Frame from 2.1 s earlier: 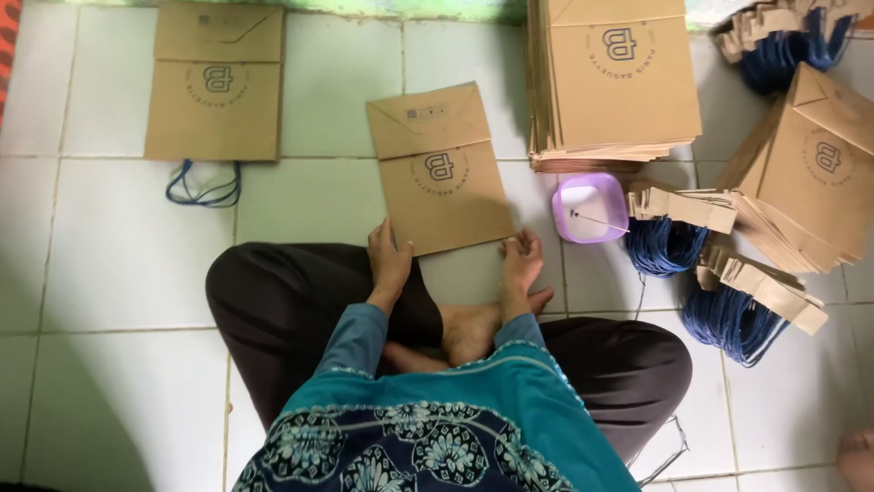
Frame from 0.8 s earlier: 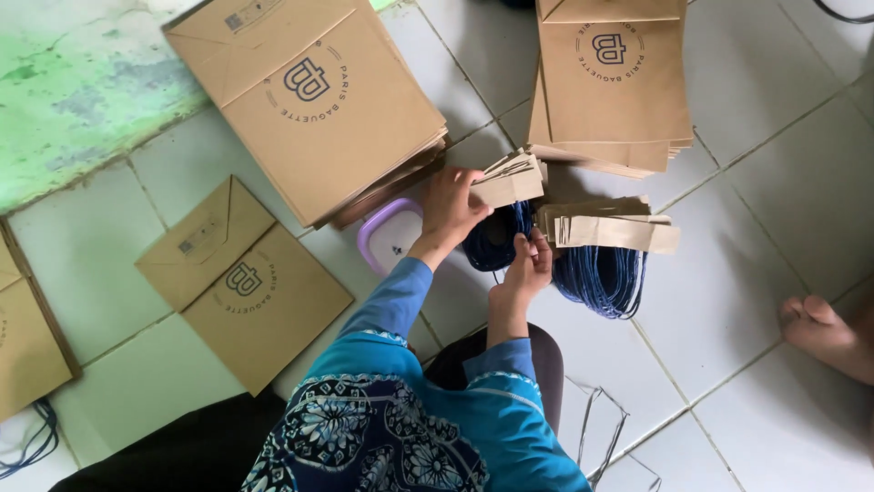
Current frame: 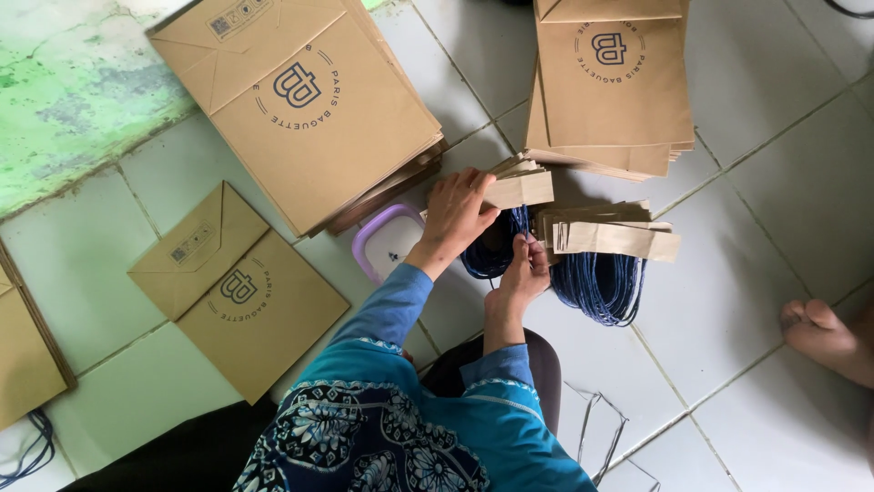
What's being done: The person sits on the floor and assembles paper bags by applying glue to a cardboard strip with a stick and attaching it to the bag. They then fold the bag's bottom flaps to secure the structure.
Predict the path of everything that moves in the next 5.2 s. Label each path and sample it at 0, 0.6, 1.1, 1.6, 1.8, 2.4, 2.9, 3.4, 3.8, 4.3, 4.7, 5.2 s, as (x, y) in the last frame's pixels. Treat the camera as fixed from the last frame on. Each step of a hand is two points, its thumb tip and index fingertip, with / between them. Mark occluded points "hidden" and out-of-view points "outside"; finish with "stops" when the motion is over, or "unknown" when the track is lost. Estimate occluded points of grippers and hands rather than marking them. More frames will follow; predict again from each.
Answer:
cardboard strip with blue cord handle: (519, 190) (441, 233) (340, 302) (339, 313) (345, 320) (326, 343) (329, 336) (320, 319) (319, 322) (288, 323) (305, 325) (282, 334)
cardboard strip with blue cord handle: hidden (441, 215) (351, 290) (354, 299) (360, 308) (345, 327) (340, 321) (360, 305) (355, 314) (355, 326) stops
thin glue applicator stick: (415, 241) (415, 241) (415, 241) (415, 241) (415, 241) (415, 241) (415, 241) (415, 241) (415, 241) (419, 243) (417, 247) (413, 259)
left hand: (494, 212)/(490, 183) (423, 264)/(412, 230) (327, 331)/(316, 306) (324, 342)/(319, 314) (327, 348)/(324, 322) (305, 357)/(302, 343) (292, 350)/(302, 342) (321, 329)/(332, 325) (329, 367)/(330, 329) (269, 343)/(281, 325) (284, 336)/(299, 320) (266, 348)/(282, 312)
right hand: (522, 236)/(526, 234) (459, 276)/(465, 279) (367, 332)/(376, 323) (373, 329)/(383, 325) (376, 336)/(383, 330) (350, 336)/(353, 334) (361, 334)/(360, 333) (336, 353)/(343, 349) (331, 352)/(335, 354) (438, 248)/(438, 240) (436, 250)/(436, 244) (426, 266)/(426, 263)

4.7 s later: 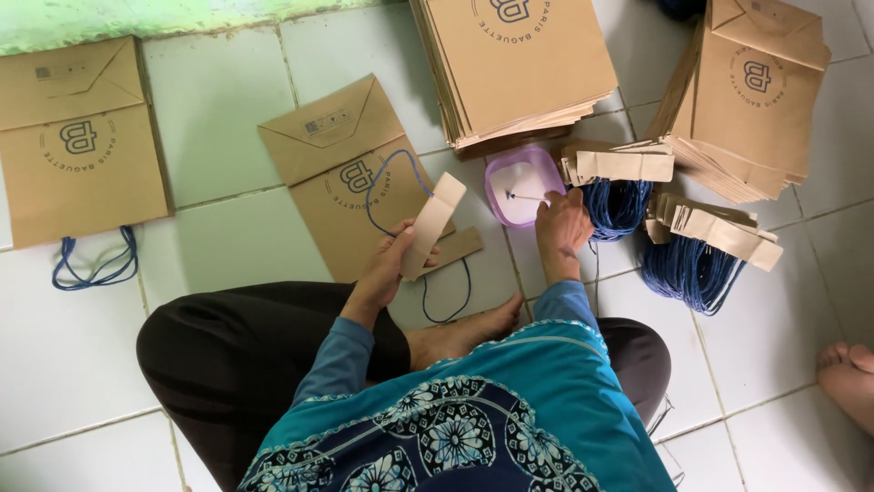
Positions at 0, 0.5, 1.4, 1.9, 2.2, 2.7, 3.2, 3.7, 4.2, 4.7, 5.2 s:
cardboard strip with blue cord handle: (432, 225) (434, 218) (462, 236) (465, 227) (466, 233) (467, 235) (468, 235) (472, 233) (469, 237) (467, 233) (470, 228)
thin glue applicator stick: (530, 198) (527, 208) (515, 236) (476, 260) (519, 240) (530, 235) (519, 240) (489, 261) (537, 235) (521, 244) (491, 265)
left hand: (413, 229)/(424, 220) (420, 224)/(436, 200) (443, 263)/(467, 217) (440, 259)/(464, 214) (443, 260)/(469, 215) (444, 263)/(472, 215) (443, 261)/(474, 215) (444, 260)/(474, 214) (444, 261)/(472, 218) (443, 260)/(469, 215) (440, 256)/(468, 210)
right hand: (545, 206)/(546, 201) (535, 216)/(536, 214) (529, 248)/(530, 248) (491, 268)/(494, 267) (531, 252)/(532, 250) (540, 247)/(540, 247) (531, 249)/(531, 257) (496, 267)/(500, 269) (541, 244)/(541, 248) (532, 252)/(531, 253) (497, 276)/(502, 274)

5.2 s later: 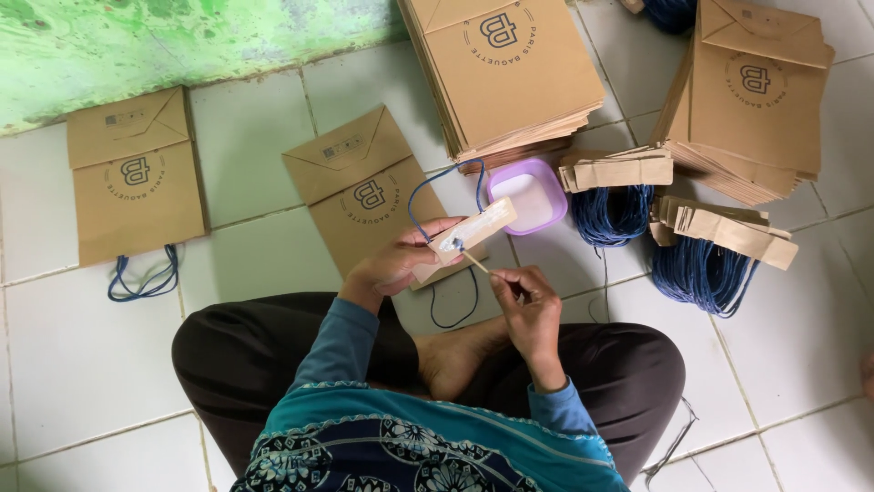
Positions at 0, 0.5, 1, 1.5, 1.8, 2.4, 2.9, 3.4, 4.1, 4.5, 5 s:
thin glue applicator stick: (475, 261) (520, 235) (500, 246) (488, 255) (516, 232) (521, 231) (496, 240) (462, 264) (464, 260) (450, 271) (486, 247)
left hand: (439, 262)/(465, 218) (440, 262)/(467, 217) (434, 262)/(462, 217) (437, 262)/(462, 219) (437, 267)/(465, 224) (441, 267)/(469, 224) (443, 264)/(468, 225) (431, 210)/(473, 217) (437, 207)/(467, 224) (442, 203)/(470, 221) (445, 207)/(474, 226)
right hand: (492, 278)/(497, 276) (535, 253)/(535, 255) (518, 264)/(520, 263) (505, 270)/(508, 271) (533, 250)/(534, 251) (537, 249)/(535, 245) (511, 261)/(511, 258) (478, 278)/(479, 279) (482, 271)/(485, 277) (465, 283)/(464, 283) (501, 265)/(501, 268)

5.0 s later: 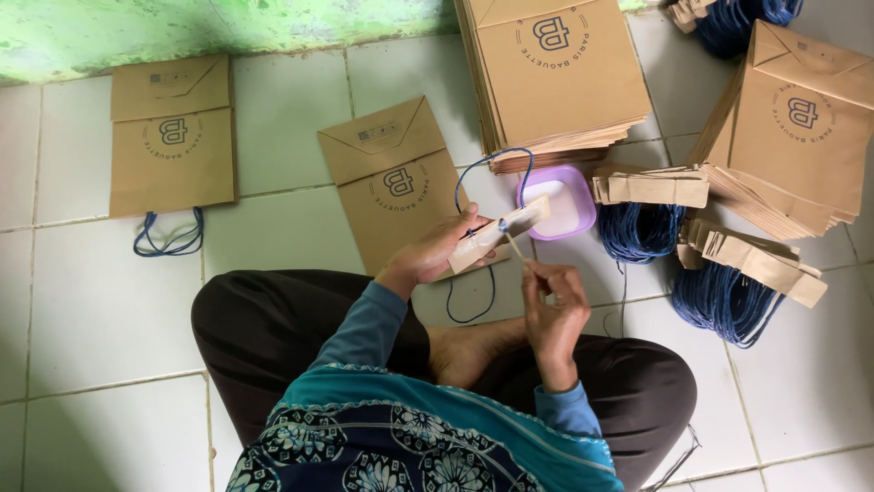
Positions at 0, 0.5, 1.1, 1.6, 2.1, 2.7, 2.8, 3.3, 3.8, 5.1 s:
thin glue applicator stick: (516, 247) (496, 260) (483, 267) (471, 275) (519, 252) (485, 268) (499, 260) (482, 273) stops
right hand: (529, 267)/(529, 270) (512, 277)/(512, 275) (501, 286)/(501, 282) (489, 286)/(487, 285) (538, 268)/(538, 265) (505, 281)/(504, 277) (517, 275)/(517, 272) (502, 285)/(501, 280) (493, 287)/(492, 282) (498, 288)/(496, 286)

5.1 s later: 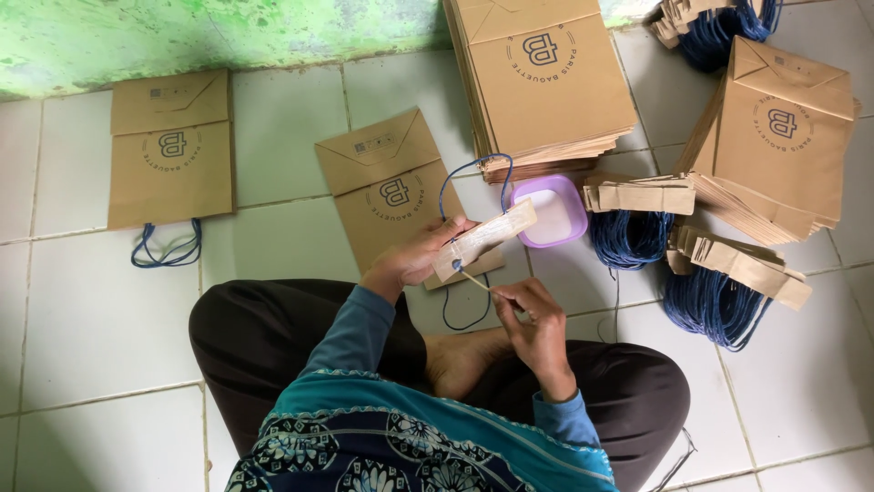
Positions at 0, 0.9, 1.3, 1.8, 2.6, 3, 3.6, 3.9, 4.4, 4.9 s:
cardboard strip with blue cord handle: (485, 239) (481, 241) (480, 247) (481, 252) (479, 254) (484, 253) (476, 245) (476, 245) (477, 246) (470, 224)
thin glue applicator stick: (475, 280) (480, 280) (533, 253) (505, 260) (522, 250) (490, 268) (470, 281) (515, 260) (557, 231) (558, 222)
left hand: (462, 215)/(484, 231) (460, 218)/(479, 238) (464, 223)/(480, 246) (464, 227)/(478, 250) (464, 228)/(476, 249) (459, 225)/(467, 245) (459, 221)/(477, 245) (464, 225)/(480, 249) (460, 225)/(474, 250) (471, 251)/(471, 223)
right hand: (493, 293)/(491, 291) (498, 291)/(498, 287) (549, 269)/(549, 277) (526, 277)/(524, 277) (540, 268)/(541, 273) (507, 282)/(505, 280) (489, 294)/(488, 292) (536, 274)/(539, 275) (571, 250)/(572, 248) (516, 250)/(514, 248)

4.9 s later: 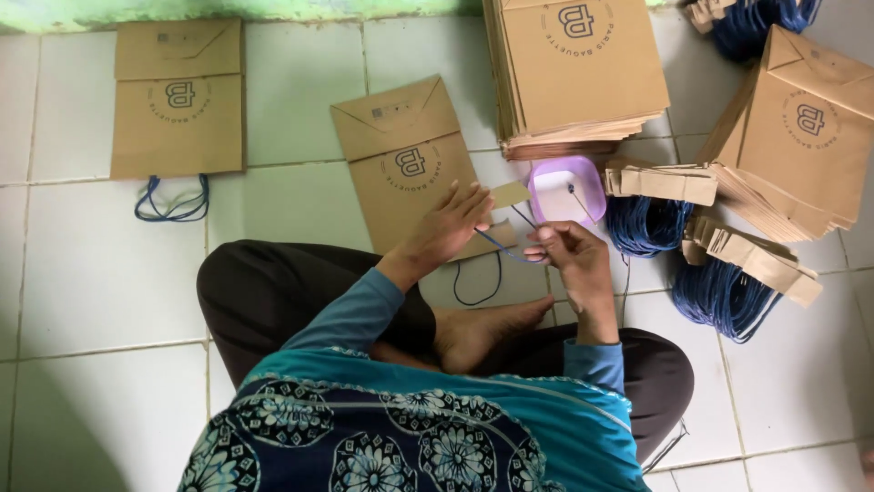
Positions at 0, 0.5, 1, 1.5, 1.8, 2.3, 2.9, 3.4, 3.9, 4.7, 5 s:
brown paper bag: (411, 164) (411, 164) (411, 164) (410, 145) (408, 144) (405, 141) (404, 140) (408, 144) stops
cardboard strip with blue cord handle: (494, 200) (557, 205) (621, 216) (587, 235) (431, 259) (430, 229) (439, 217) (446, 223) (451, 220) stops
cardboard strip with blue cord handle: (477, 243) (477, 243) (539, 276) stops
left hand: (491, 227)/(493, 198) (454, 257)/(440, 222) (512, 272)/(509, 254) (422, 224)/(424, 203) (419, 204)/(413, 212) (416, 202)/(411, 213) (421, 206)/(415, 216) (431, 219)/(423, 226) (437, 217)/(433, 217) stops
right hand: (541, 228)/(538, 226) (597, 246)/(593, 237) (604, 252)/(604, 249) (572, 252)/(568, 252) (477, 268)/(478, 263) (473, 236)/(472, 233) (485, 226)/(483, 222) stops

